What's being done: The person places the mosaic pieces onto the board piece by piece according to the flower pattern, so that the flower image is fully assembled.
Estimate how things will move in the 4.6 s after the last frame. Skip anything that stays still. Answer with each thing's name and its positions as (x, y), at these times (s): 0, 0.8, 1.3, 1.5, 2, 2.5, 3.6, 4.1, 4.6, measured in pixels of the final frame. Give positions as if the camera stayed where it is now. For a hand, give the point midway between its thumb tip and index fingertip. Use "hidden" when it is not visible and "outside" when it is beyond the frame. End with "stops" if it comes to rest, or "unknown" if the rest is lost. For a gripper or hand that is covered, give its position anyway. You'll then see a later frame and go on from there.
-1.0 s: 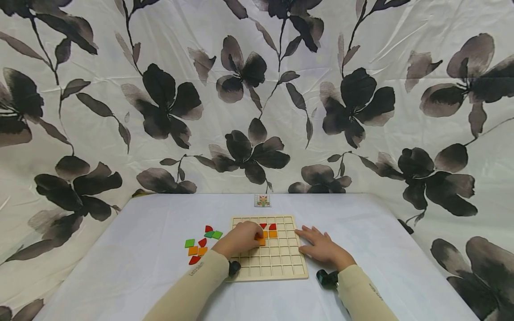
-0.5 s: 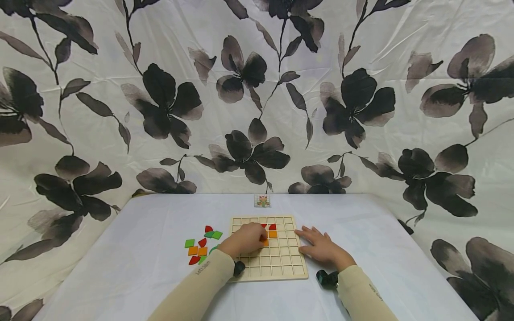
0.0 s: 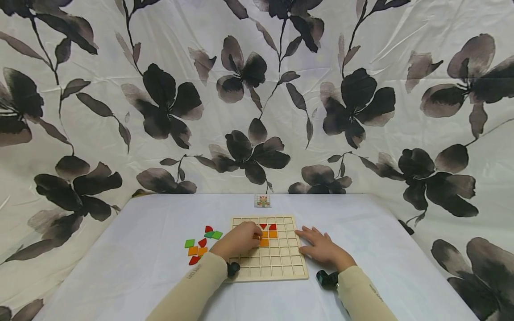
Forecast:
teal quarter-circle tile: (210, 235) (210, 235) (210, 235) (210, 235) (209, 235) (220, 234) (253, 243) stops
left hand: (254, 238) (215, 230) (205, 235) (205, 235) (204, 234) (215, 230) (246, 239) stops

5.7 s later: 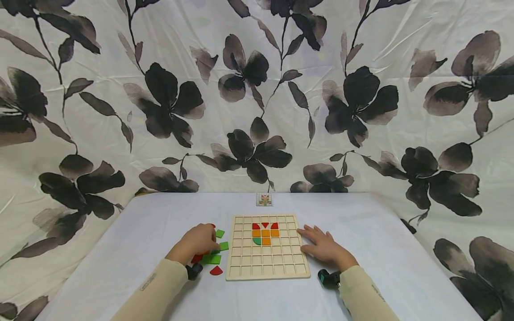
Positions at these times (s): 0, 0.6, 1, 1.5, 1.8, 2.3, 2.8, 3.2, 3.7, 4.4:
teal quarter-circle tile: (216, 251) (216, 248) (226, 240) (254, 236) (268, 235) (276, 236) hidden hidden hidden (275, 240)
left hand: (210, 246) (210, 246) (218, 239) (247, 235) (260, 237) (267, 237) (271, 240) (268, 239) (266, 241) (232, 235)

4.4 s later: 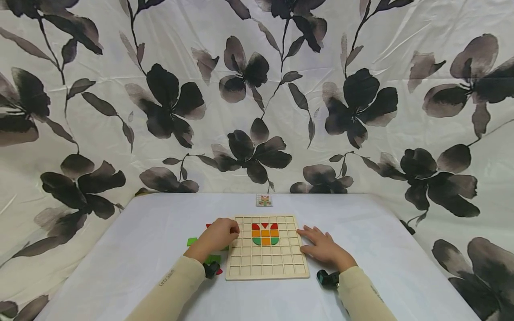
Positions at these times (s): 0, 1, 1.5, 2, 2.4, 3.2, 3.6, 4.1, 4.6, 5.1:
green square tile: hidden (224, 246) (230, 243) (252, 247) (264, 248) stops
left hand: (232, 235) (218, 246) (224, 244) (247, 247) (258, 247) (258, 252) (242, 239) (210, 226) stops

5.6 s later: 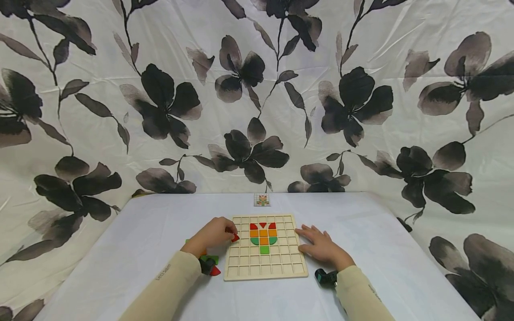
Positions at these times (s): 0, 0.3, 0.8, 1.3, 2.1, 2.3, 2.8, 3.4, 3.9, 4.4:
red quarter-circle tile: (234, 238) (247, 243) (254, 250) stops
red quarter-circle tile: (201, 243) (201, 243) (201, 243) (201, 243) (202, 242) (202, 242) (202, 241) (207, 236) (228, 233) (248, 234)
left hand: (228, 235) (239, 240) (248, 246) (249, 248) (220, 237) (210, 237) (195, 243) (203, 237) (223, 232) (243, 231)

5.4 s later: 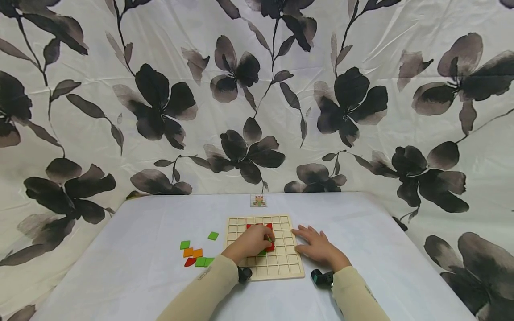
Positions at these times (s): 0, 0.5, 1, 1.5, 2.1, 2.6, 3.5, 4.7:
green square tile: (213, 235) (213, 235) (213, 235) (213, 235) (213, 235) (212, 236) (228, 243) (240, 252)
left hand: (265, 242) (266, 247) (263, 249) (236, 237) (206, 233) (204, 237) (222, 244) (235, 252)

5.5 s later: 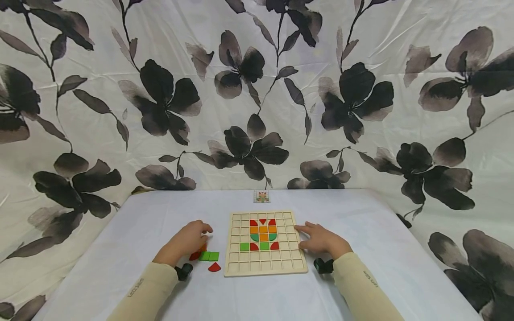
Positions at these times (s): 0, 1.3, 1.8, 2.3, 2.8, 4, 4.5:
green square tile: hidden (202, 234) (242, 241) (269, 243) (279, 243) (284, 246) (284, 245)
left hand: (204, 235) (199, 236) (237, 242) (262, 244) (272, 242) (277, 248) (266, 242)

